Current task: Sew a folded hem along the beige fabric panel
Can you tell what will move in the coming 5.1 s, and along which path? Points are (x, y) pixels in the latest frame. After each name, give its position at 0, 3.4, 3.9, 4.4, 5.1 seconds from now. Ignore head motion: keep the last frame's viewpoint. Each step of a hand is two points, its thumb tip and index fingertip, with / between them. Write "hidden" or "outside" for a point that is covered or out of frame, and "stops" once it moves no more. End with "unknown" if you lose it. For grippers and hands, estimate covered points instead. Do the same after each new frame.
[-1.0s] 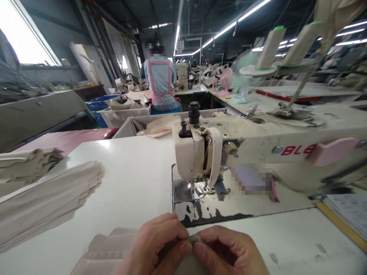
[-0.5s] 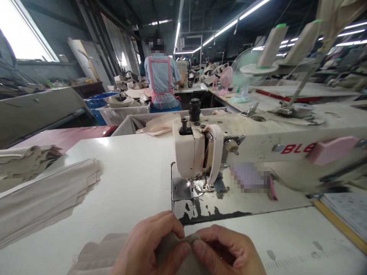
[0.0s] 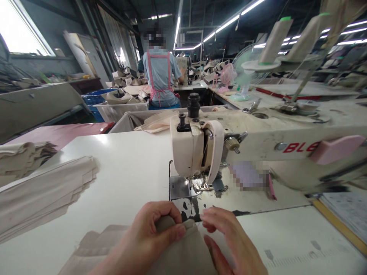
beige fabric panel: (166, 252) (154, 196) (152, 200) (149, 209) (145, 218)
right hand: (210, 238)/(199, 225) (200, 213)/(189, 205) (191, 211)/(190, 211) (199, 217)/(186, 224) (199, 227)/(192, 243)

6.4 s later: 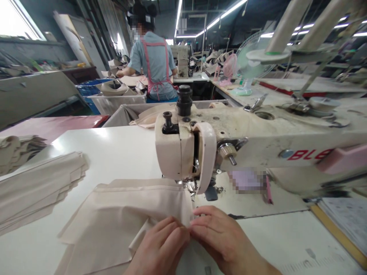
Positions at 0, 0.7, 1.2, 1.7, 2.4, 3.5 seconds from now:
beige fabric panel: (128, 224) (130, 204) (129, 197) (129, 231) (134, 223) (138, 220)
left hand: (185, 234)/(188, 246) (176, 192)/(177, 193) (167, 174)/(169, 175) (170, 226)/(171, 216) (175, 208)/(179, 216) (180, 207)/(190, 207)
right hand: (195, 237)/(184, 237) (194, 219)/(182, 215) (197, 215)/(182, 204) (189, 261)/(181, 227) (180, 214)/(175, 210) (180, 212)/(175, 212)

